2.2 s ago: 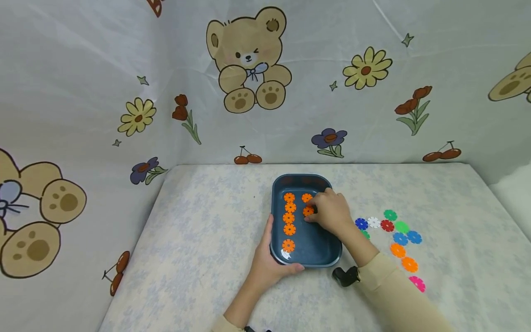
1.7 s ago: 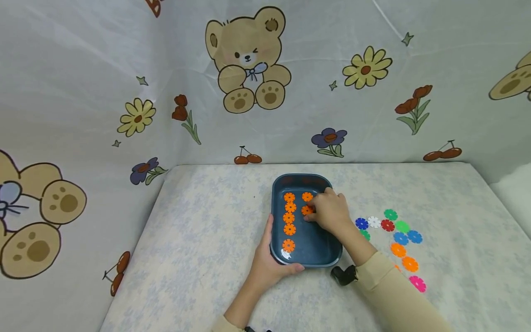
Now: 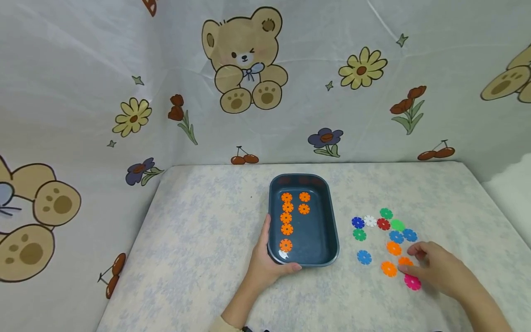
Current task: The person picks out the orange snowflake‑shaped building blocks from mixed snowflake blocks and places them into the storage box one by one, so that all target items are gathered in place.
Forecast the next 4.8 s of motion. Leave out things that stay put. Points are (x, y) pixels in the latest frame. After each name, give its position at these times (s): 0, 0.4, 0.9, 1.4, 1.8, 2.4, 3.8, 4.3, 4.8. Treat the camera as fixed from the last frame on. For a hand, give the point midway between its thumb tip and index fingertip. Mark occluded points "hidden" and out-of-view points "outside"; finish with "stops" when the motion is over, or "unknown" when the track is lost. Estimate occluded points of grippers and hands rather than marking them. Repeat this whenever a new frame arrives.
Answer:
orange snowflake block: (405, 263) (404, 262) (403, 262) (406, 258) (408, 259) (407, 264) (328, 217) (314, 220) (311, 223)
right hand: (408, 265) (407, 266) (405, 266) (407, 261) (407, 261) (407, 267) (329, 221) (315, 225) (312, 229)

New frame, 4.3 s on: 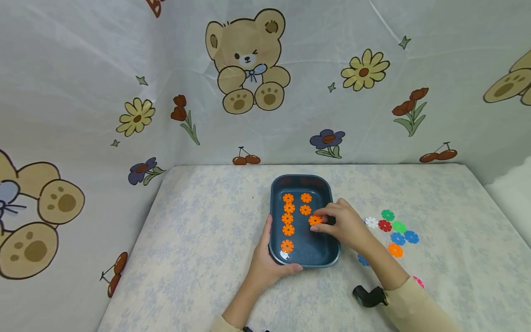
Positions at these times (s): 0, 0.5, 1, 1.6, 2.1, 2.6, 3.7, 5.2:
right hand: (316, 226) (313, 230) (312, 227) (312, 227) (339, 211) (395, 250) (397, 257) (395, 260)

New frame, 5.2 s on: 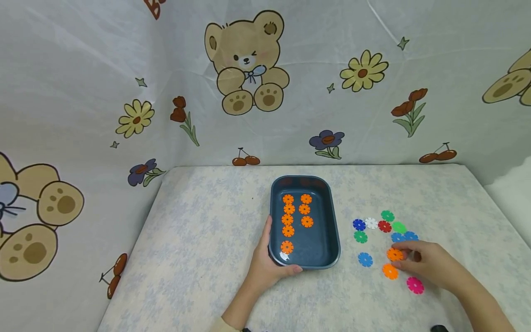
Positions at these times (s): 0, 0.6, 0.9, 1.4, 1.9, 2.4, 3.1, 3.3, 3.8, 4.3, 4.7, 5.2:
orange snowflake block: (396, 255) (369, 242) (350, 232) (326, 228) (313, 232) stops
right hand: (395, 260) (371, 246) (352, 236) (329, 232) (316, 237) (313, 238) (313, 238) (313, 235) (361, 225) (390, 276) (395, 279) (395, 278)

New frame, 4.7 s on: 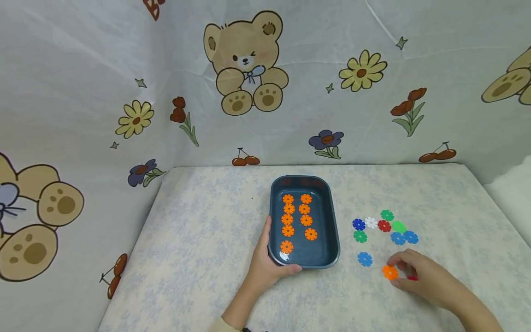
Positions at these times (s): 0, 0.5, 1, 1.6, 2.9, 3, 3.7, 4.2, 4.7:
orange snowflake block: (390, 272) (390, 274) (391, 276) (383, 267) (313, 246) stops
right hand: (395, 278) (395, 278) (394, 280) (384, 272) (317, 250) (315, 251) (316, 256) stops

